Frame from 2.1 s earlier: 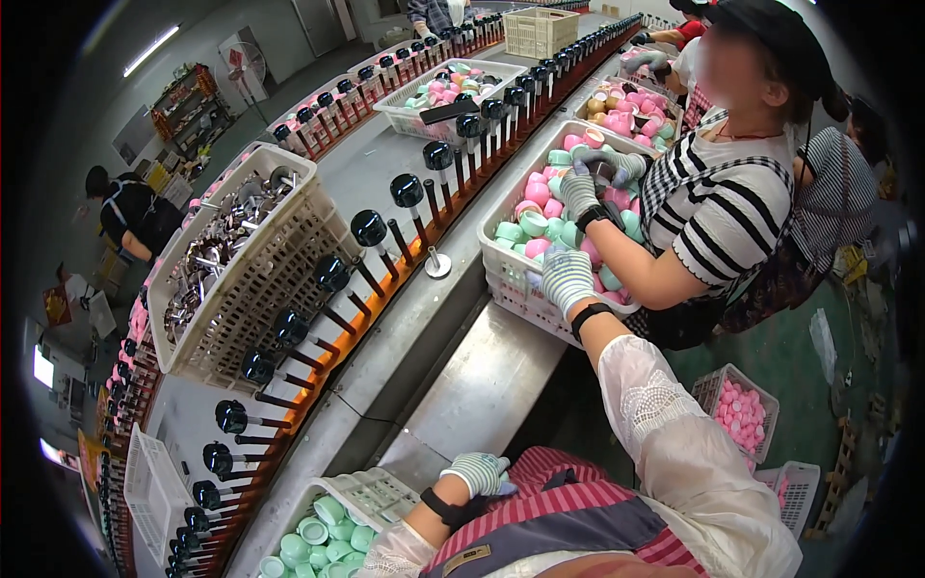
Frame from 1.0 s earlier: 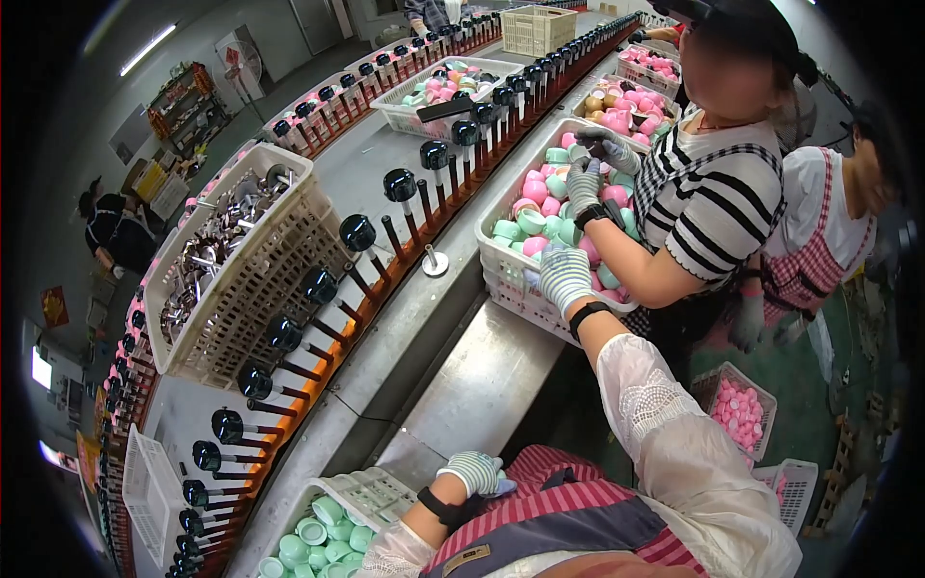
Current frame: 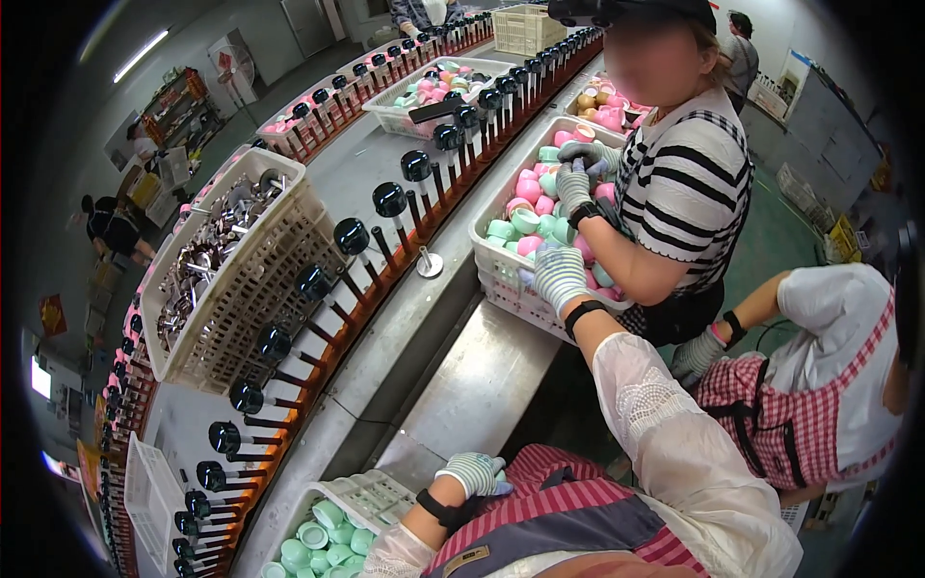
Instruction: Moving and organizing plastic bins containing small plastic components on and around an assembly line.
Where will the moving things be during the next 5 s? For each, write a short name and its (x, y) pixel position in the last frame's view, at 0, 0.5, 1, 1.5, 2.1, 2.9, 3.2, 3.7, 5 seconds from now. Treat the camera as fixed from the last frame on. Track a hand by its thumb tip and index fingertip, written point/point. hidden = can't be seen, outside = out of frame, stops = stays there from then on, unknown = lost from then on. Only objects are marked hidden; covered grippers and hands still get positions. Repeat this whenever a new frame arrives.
right hand: (521, 274)/(544, 260) (522, 274)/(544, 259) (519, 273)/(543, 261) (518, 267)/(545, 262) (521, 268)/(541, 265) (523, 272)/(552, 265) (519, 271)/(547, 263) (517, 270)/(546, 264) (506, 262)/(538, 258)

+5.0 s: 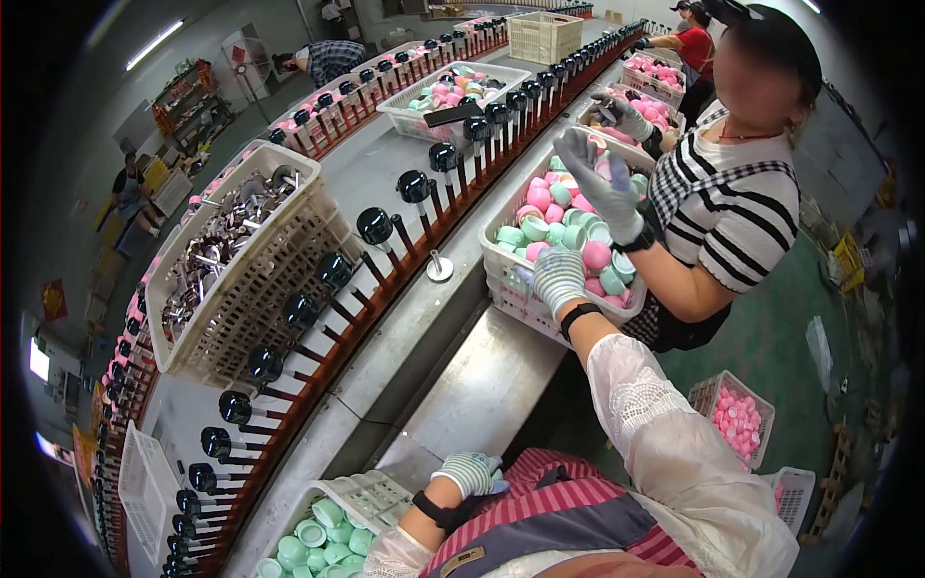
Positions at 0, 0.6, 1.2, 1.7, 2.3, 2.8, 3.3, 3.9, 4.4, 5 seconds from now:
right hand: (516, 268)/(547, 266) (523, 268)/(555, 268) (517, 268)/(545, 262) (521, 266)/(543, 264) (521, 266)/(541, 264) (514, 265)/(537, 259) (514, 263)/(536, 259) (509, 263)/(535, 258) (503, 264)/(527, 261) (510, 270)/(540, 260)

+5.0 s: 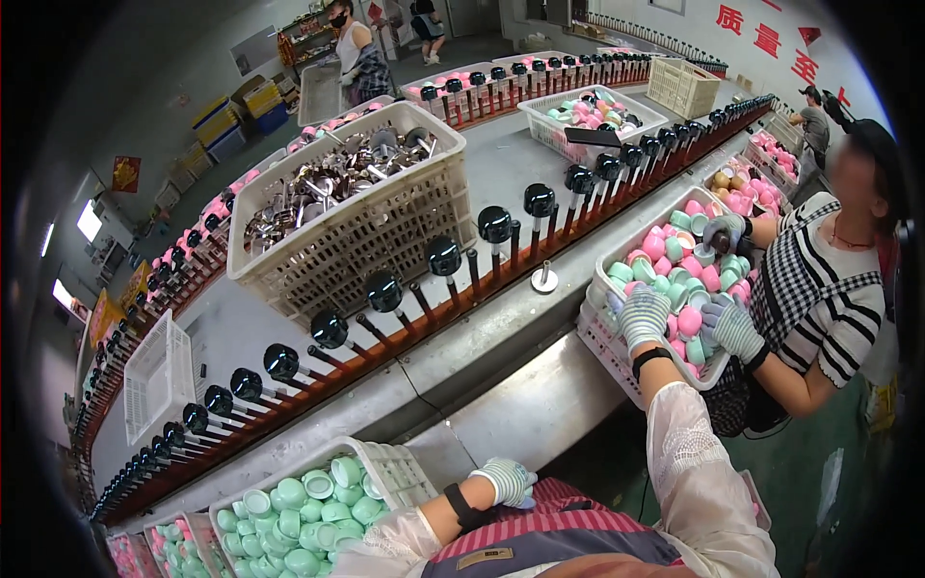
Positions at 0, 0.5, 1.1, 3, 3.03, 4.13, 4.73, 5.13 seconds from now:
left hand: (531, 505)/(525, 486) (532, 504)/(526, 485) (530, 499)/(521, 481) (558, 514)/(557, 488) (556, 516)/(554, 488) (541, 506)/(530, 493) stops
right hand: (608, 294)/(636, 295) (610, 294)/(636, 295) (608, 290)/(630, 295) (625, 309)/(637, 303) (624, 310)/(636, 304) (615, 301)/(632, 300) (609, 295)/(630, 297) (612, 293)/(629, 294)

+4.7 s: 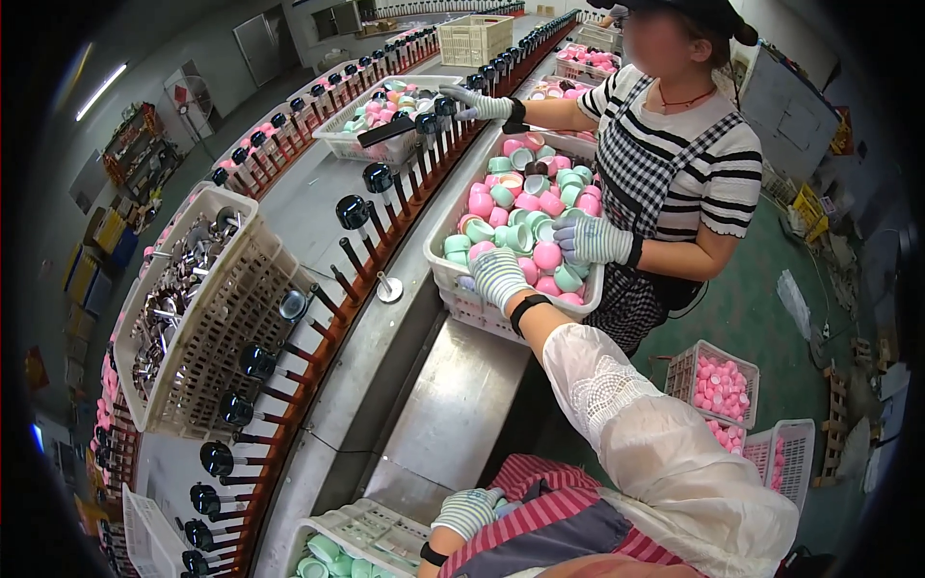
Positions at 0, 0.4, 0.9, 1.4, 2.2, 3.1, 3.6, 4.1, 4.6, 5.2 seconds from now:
right hand: (459, 282)/(483, 272) (462, 278)/(481, 270) (459, 279)/(480, 267) (446, 277)/(464, 268) (450, 275)/(471, 269) (449, 274)/(462, 256) (447, 268)/(461, 260) (442, 270)/(458, 253) (435, 268)/(455, 254) (434, 268)/(451, 262)

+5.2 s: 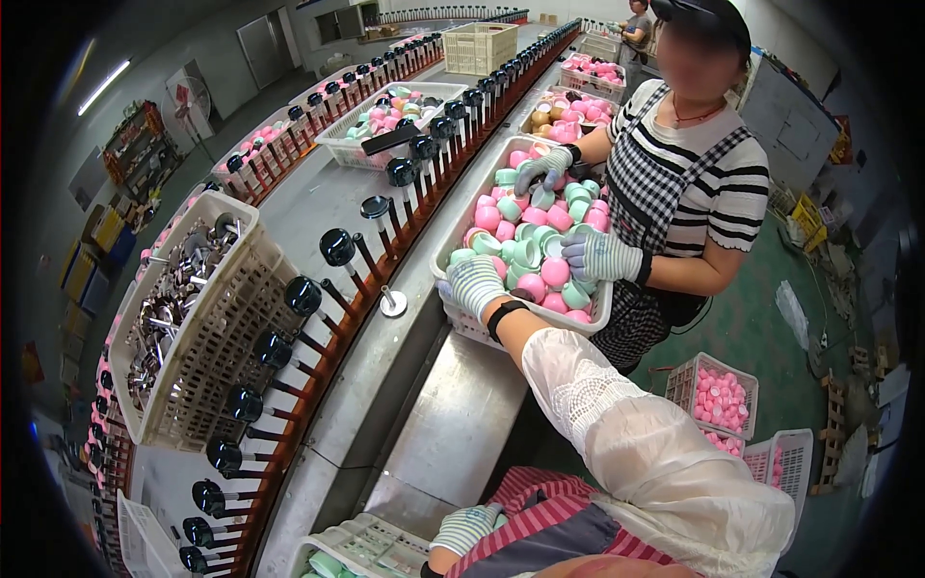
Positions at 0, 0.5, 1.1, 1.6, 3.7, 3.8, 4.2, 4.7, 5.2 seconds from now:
left hand: (503, 520)/(498, 510) (510, 534)/(502, 527) (545, 517)/(536, 515) stops
right hand: (440, 284)/(457, 278) (422, 307)/(425, 303) (465, 282)/(476, 272) (468, 283)/(481, 274) (463, 271)/(483, 261) (463, 271)/(483, 261) (462, 271)/(481, 263) (460, 274)/(481, 266) (463, 266)/(485, 259)

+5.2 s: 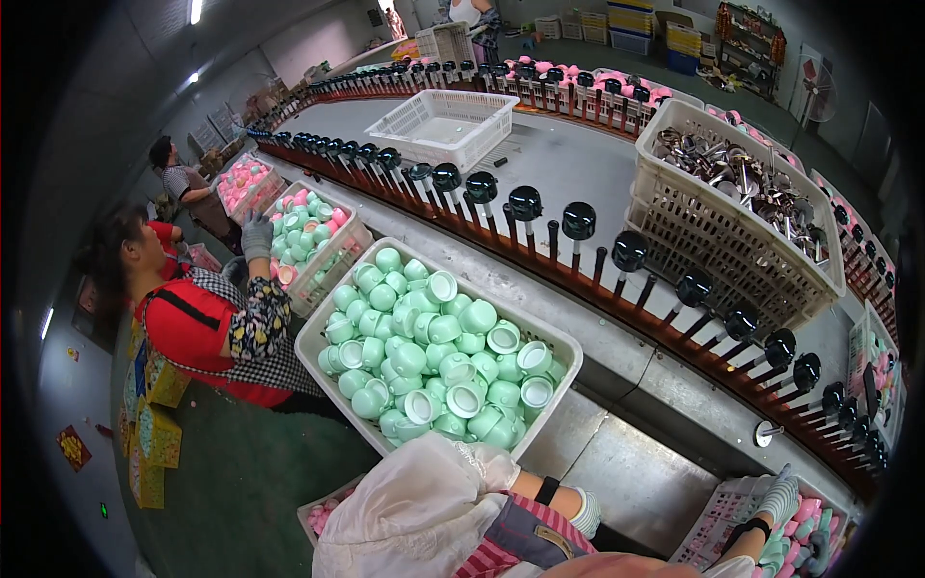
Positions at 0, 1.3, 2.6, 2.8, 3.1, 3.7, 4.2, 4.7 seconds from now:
mint green plastic cap: hidden hidden hidden (610, 505) (630, 503) hidden hidden hidden
left hand: (577, 538)/(578, 532) (568, 536)/(569, 531) (588, 522)/(595, 498) (601, 518)/(617, 502) (616, 520)/(650, 499) (506, 423)/(533, 383) (502, 463)/(526, 429) (507, 472)/(538, 444)
right hand: (790, 467)/(787, 484) (790, 467)/(786, 488) (728, 551)/(747, 539) (738, 543)/(755, 534) (733, 539)/(754, 531) (737, 539)/(754, 535) (735, 536)/(754, 529) (739, 537)/(773, 522)

